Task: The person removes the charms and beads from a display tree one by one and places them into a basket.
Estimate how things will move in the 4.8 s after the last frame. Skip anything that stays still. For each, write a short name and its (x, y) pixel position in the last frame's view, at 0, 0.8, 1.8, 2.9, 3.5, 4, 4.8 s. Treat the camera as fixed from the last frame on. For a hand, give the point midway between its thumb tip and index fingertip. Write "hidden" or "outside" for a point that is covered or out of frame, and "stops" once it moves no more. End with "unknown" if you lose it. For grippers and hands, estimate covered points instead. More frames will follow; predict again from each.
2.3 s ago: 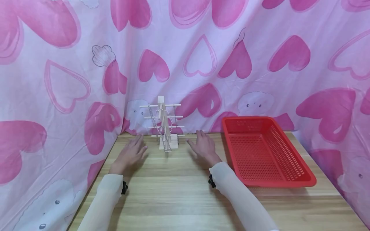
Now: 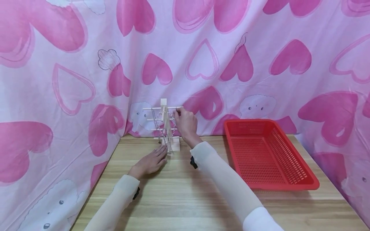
silver chain necklace with U-shaped charm: (177, 125) (180, 125) (190, 127) (201, 119) (210, 113) (223, 107) (244, 109)
right hand: (175, 111) (178, 110) (189, 107) (202, 94) (214, 86) (230, 80) (254, 81)

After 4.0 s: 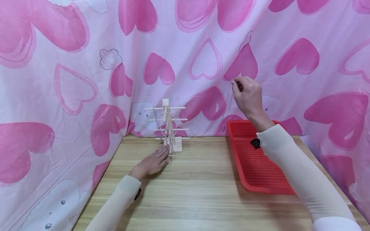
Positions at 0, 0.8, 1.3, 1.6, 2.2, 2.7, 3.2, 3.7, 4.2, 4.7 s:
silver chain necklace with U-shaped charm: (227, 108) (247, 111) (250, 115) (248, 120) (245, 128) (243, 134) (240, 138) (240, 141) stops
right hand: (234, 80) (258, 81) (259, 91) (258, 97) (255, 108) (252, 119) (246, 129) (243, 137) (243, 134) (240, 122)

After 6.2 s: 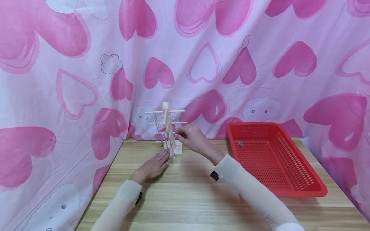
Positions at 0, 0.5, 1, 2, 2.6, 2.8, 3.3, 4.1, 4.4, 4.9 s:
silver chain necklace with bar pendant: (171, 147) (171, 147) (170, 148) (170, 148) (170, 149) (170, 150) (175, 148) (181, 142) (184, 140) (194, 133)
right hand: (175, 136) (169, 138) (168, 137) (167, 136) (168, 136) (168, 136) (170, 135) (180, 128) (184, 125) (194, 118)

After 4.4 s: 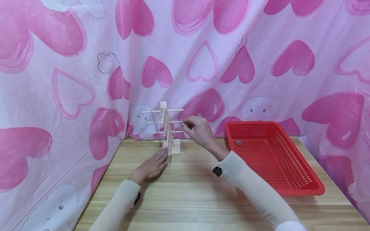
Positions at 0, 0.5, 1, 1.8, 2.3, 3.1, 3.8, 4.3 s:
silver chain necklace with bar pendant: (182, 139) (193, 133) (202, 128) (222, 120) (232, 118) (247, 119) (255, 125) (258, 132)
right hand: (182, 125) (193, 118) (203, 111) (226, 100) (239, 98) (256, 101) (264, 109) (267, 116)

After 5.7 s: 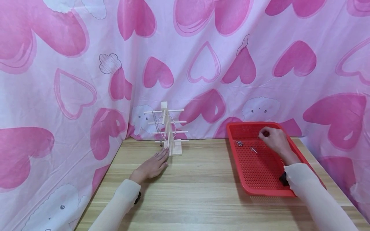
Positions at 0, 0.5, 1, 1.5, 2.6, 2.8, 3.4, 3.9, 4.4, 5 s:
right hand: (263, 135) (260, 141) (258, 143) (256, 145) (248, 138) (243, 134) (227, 129) (215, 127) (203, 127) (189, 124)

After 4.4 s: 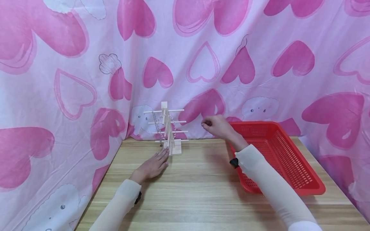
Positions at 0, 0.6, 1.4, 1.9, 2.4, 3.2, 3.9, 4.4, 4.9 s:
right hand: (203, 126) (188, 123) (172, 118) (168, 117) (170, 118) (169, 117) (168, 119) (167, 121) (167, 121)

